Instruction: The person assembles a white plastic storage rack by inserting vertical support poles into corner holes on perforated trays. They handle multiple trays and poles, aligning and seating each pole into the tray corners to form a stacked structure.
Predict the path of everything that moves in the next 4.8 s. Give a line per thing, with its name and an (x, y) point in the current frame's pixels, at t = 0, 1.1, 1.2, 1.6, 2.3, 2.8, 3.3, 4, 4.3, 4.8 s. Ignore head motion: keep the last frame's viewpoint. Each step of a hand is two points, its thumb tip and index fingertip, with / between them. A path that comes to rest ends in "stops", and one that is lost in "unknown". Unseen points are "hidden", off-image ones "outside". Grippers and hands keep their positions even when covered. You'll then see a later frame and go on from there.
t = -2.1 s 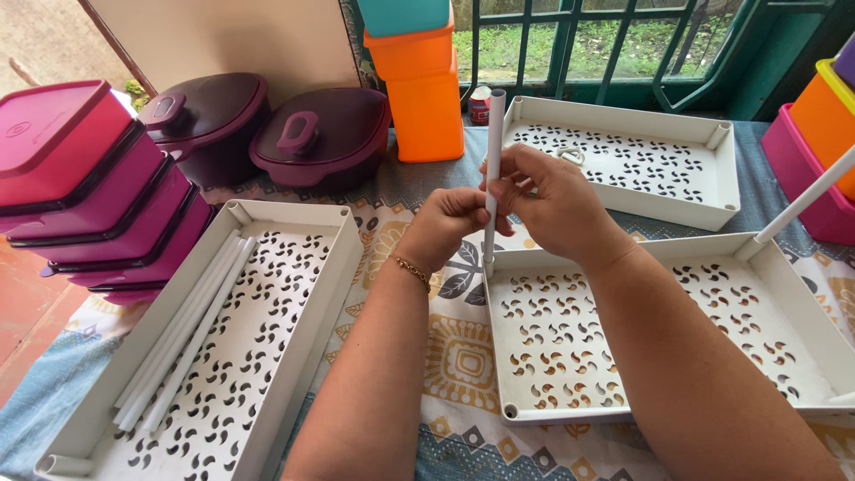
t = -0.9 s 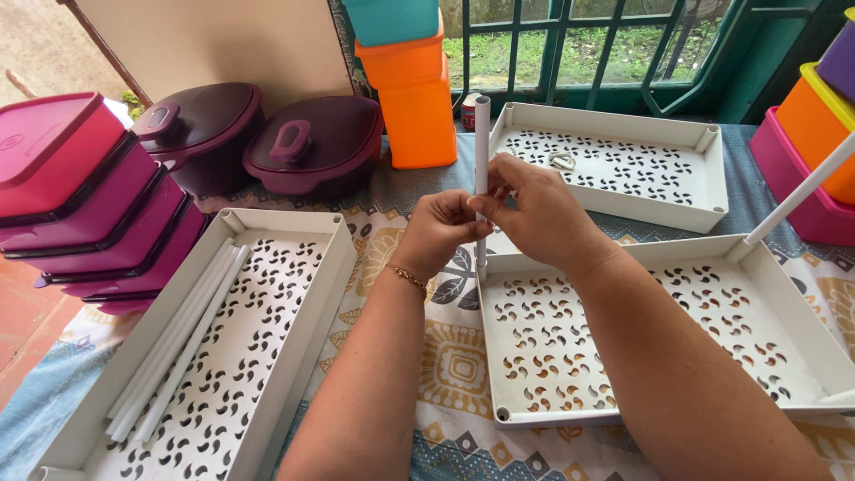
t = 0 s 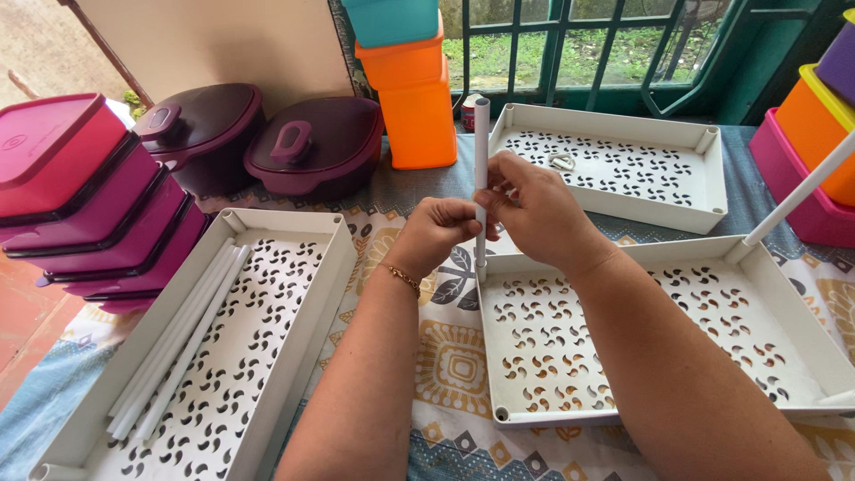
white plastic pole: (481, 186) (483, 186) (482, 186) (484, 186) (480, 185) (488, 183) (492, 183) (498, 169) stops
white plastic pole: hidden hidden hidden hidden hidden hidden hidden (611, 255) (527, 267) (525, 286)
left hand: (484, 229)/(492, 223) (492, 225)/(491, 214) (490, 225)/(491, 214) (489, 229)/(496, 212) (486, 225)/(497, 215) (495, 222)/(504, 214) (500, 220)/(509, 211) (507, 205)/(502, 204) stops
right hand: (479, 195)/(488, 187) (475, 200)/(487, 190) (474, 201)/(488, 189) (477, 186)/(485, 167) (488, 164)/(500, 144) (583, 189)/(592, 168) (611, 421)/(624, 407) (601, 309)/(585, 295) (514, 315)/(508, 297) (508, 331)/(505, 316)

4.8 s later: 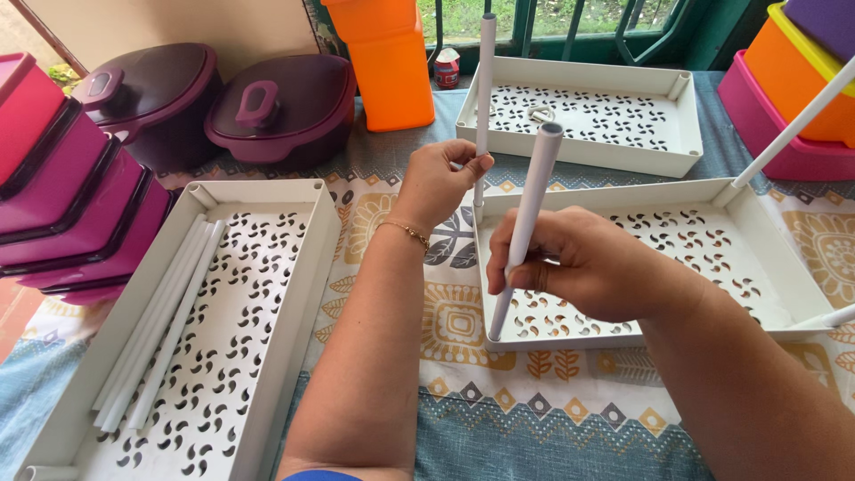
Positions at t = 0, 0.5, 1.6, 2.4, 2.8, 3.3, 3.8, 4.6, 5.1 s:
white plastic pole: (521, 234) (512, 259) (494, 273) (492, 271) (484, 269) (486, 270) (488, 269) (477, 267) (478, 267)
left hand: (491, 161)/(486, 160) (492, 160)/(487, 159) (483, 321)/(494, 278) (503, 302)/(517, 291) (507, 308)/(502, 289) (508, 323)/(508, 286) (506, 324)/(516, 289) (494, 319)/(502, 301) (498, 320)/(503, 302)
right hand: (506, 281)/(502, 266) (507, 303)/(499, 303) (502, 253)/(487, 242) (492, 273)/(467, 256) (488, 273)/(457, 249) (496, 269)/(460, 258) (496, 277)/(457, 258) (503, 268)/(462, 258) (502, 268)/(457, 253)

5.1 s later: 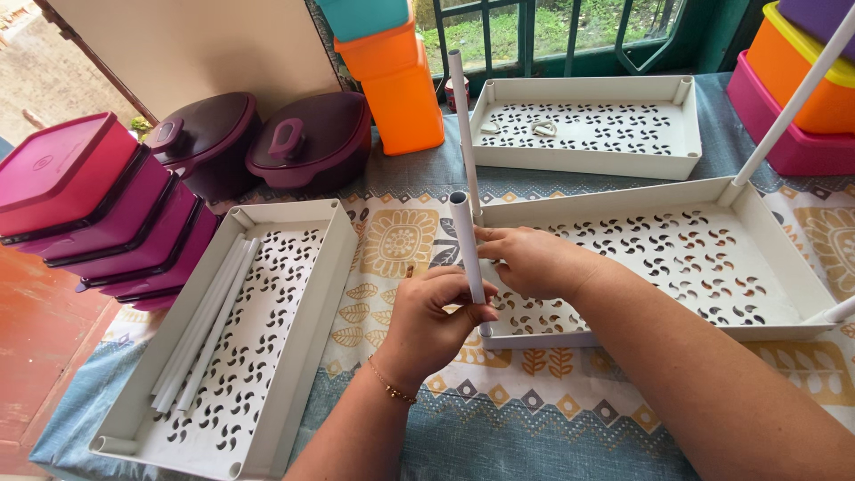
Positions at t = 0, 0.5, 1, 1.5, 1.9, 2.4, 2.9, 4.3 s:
left hand: (492, 312)/(494, 295) (494, 313)/(496, 298) (489, 309)/(486, 282) (486, 309)/(494, 289) (485, 308)/(500, 292) (481, 309)/(499, 295) (487, 309)/(487, 290) (491, 317)/(510, 280)

